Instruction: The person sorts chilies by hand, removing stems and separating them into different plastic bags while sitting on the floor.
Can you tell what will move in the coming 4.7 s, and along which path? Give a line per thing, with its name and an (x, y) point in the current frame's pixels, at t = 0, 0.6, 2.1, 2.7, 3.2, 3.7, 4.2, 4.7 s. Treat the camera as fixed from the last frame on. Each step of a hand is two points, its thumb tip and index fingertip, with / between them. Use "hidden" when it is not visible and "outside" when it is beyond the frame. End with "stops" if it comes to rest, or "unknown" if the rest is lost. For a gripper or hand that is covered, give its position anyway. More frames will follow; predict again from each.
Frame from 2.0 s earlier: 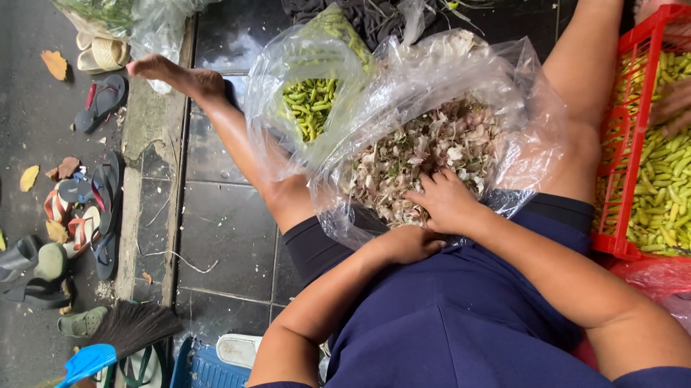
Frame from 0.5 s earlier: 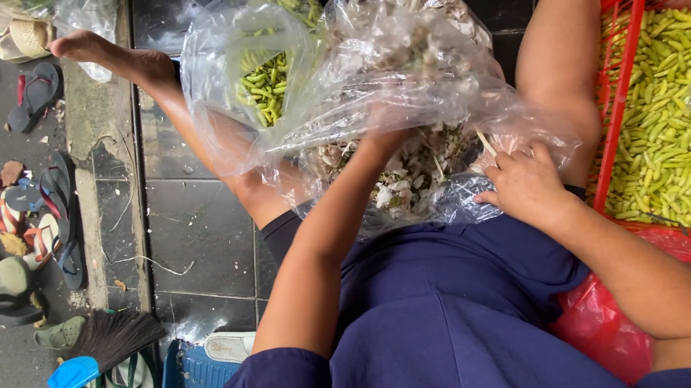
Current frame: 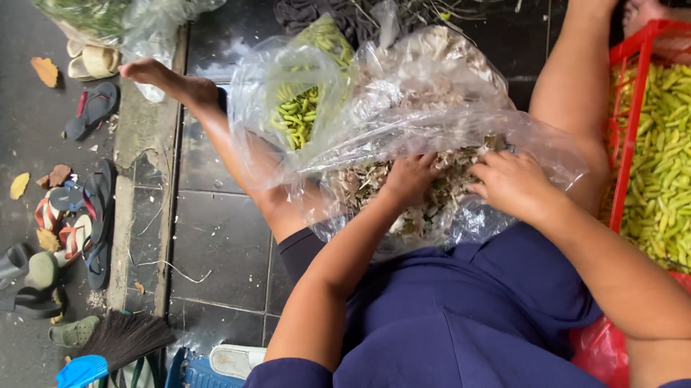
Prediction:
large clear plastic bag of peels: (432, 151) (423, 147) (426, 134) (431, 139) (427, 131) (422, 122) (417, 113) (417, 113)
handful of green chilies: hidden hidden hidden hidden hidden hidden (294, 91) (266, 92)
left hand: (428, 186)/(447, 171) (423, 249)/(419, 247) (320, 114)/(305, 84) (314, 122)/(307, 92) (312, 136)/(304, 98) (297, 116)/(296, 88) (309, 98)/(297, 71) (289, 99)/(279, 85)
right hand: (469, 190)/(474, 172) (429, 126)/(433, 95) (424, 120)/(430, 109) (427, 134)/(431, 118) (415, 65)/(428, 60) (419, 108)/(421, 93) (399, 105)/(400, 85) (381, 99)/(385, 84)

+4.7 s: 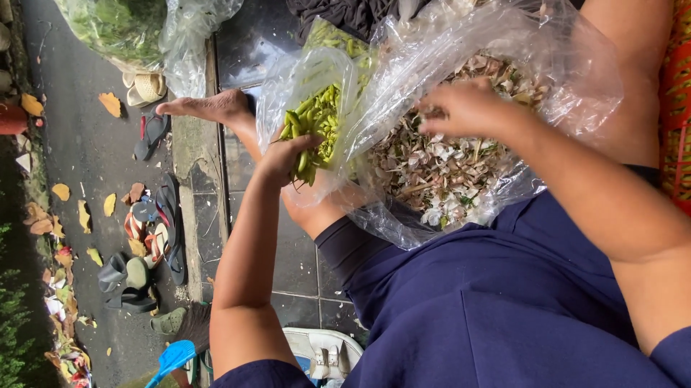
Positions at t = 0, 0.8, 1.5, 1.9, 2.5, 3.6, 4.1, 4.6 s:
large clear plastic bag of peels: (470, 124) (470, 124) (449, 137) (459, 132) stops
handful of green chilies: (302, 145) (436, 134) (437, 147) stops
handful of green chilies: hidden hidden hidden hidden hidden (336, 143) (333, 137) (329, 123)
left hand: (325, 144)/(313, 128) (445, 169)/(432, 110) (386, 155)/(404, 135) (336, 142)/(340, 106) (345, 143)/(354, 119) (353, 142)/(352, 127) (347, 136)/(344, 119) (341, 125)/(340, 113)
right hand: (423, 131)/(426, 111) (441, 139)/(424, 107) (467, 65)/(467, 40) (502, 117)/(491, 93) (517, 141)/(509, 119) (432, 116)/(438, 100) (439, 127)/(440, 112) (459, 116)/(459, 102)

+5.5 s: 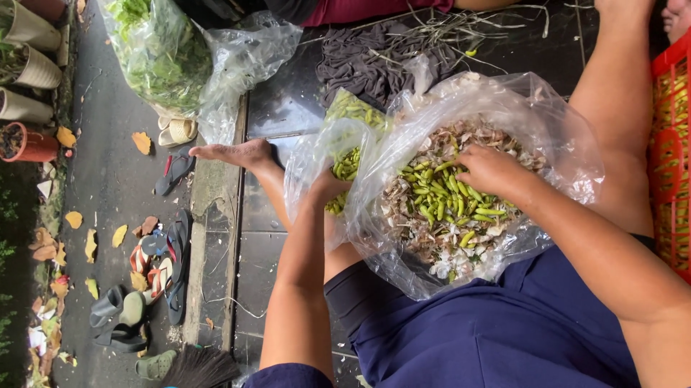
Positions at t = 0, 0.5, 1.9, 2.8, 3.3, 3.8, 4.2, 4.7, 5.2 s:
large clear plastic bag of peels: (470, 183) (470, 183) (470, 183) (412, 198) (409, 197) (424, 177) (439, 178) (427, 196) (407, 193)
handful of green chilies: (339, 185) (328, 198) (417, 182) hidden hidden hidden hidden hidden hidden
left hand: (359, 183)/(334, 158) (341, 201)/(326, 183) (324, 215)/(317, 210) (368, 242)/(362, 252) (360, 250)/(353, 247) (305, 242)/(296, 234) (406, 206)/(408, 195) (382, 193)/(382, 181) (398, 192)/(401, 185)
right hand: (456, 179)/(456, 167) (409, 179)/(418, 168) (428, 232)/(422, 219) (397, 235)/(396, 218) (390, 240)/(383, 224) (368, 305)/(353, 276) (429, 238)/(424, 216) (439, 158)/(443, 137) (448, 182)/(445, 166)

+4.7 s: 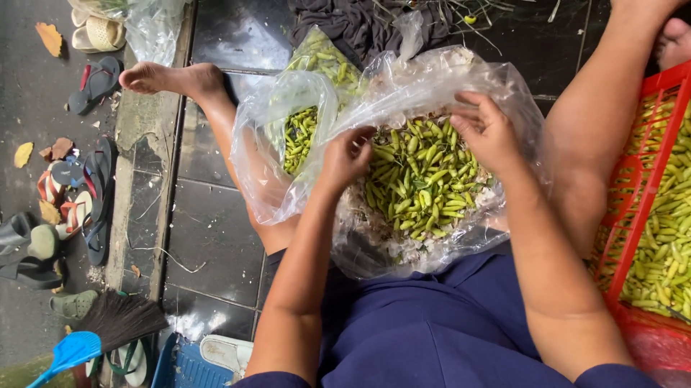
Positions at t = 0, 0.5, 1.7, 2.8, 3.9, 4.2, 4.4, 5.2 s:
small bunch of green chilies: hidden hidden (407, 171) (447, 159) (428, 182) (420, 178) (430, 168) (456, 156)
left hand: (376, 148)/(379, 134) (391, 148)/(396, 142) (397, 176)/(399, 174) (387, 190)/(390, 183) (379, 158)/(380, 167) (380, 167)/(380, 174) (399, 171)/(396, 165) (407, 192)/(405, 172)
right hand: (453, 120)/(462, 95) (454, 149)/(455, 130) (410, 163)/(403, 163) (451, 140)/(451, 137) (416, 163)/(407, 158) (417, 156)/(405, 153) (414, 155)/(414, 156) (452, 132)/(444, 146)

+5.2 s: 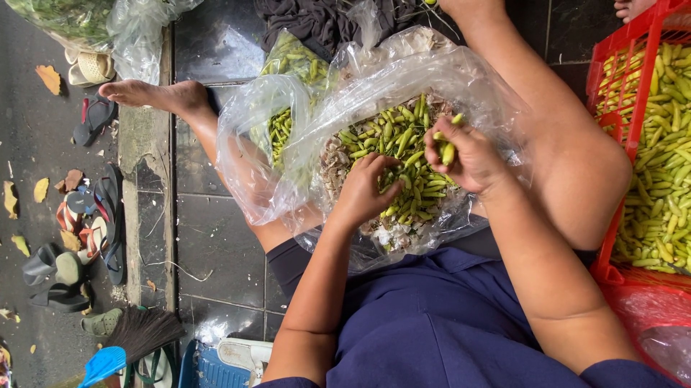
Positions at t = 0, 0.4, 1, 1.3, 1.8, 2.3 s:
small bunch of green chilies: (448, 142) (445, 148) (440, 150) (459, 145) (436, 147) (430, 155)
left hand: (403, 185)/(399, 165) (402, 163)/(398, 160) (411, 165)/(411, 168) (409, 144)/(403, 134) (407, 145)/(402, 144) (403, 149)/(402, 153)
right hand: (441, 119)/(435, 134) (438, 131)/(431, 130) (434, 127)/(429, 136) (455, 117)/(451, 121) (416, 149)/(421, 147) (413, 167)/(413, 159)

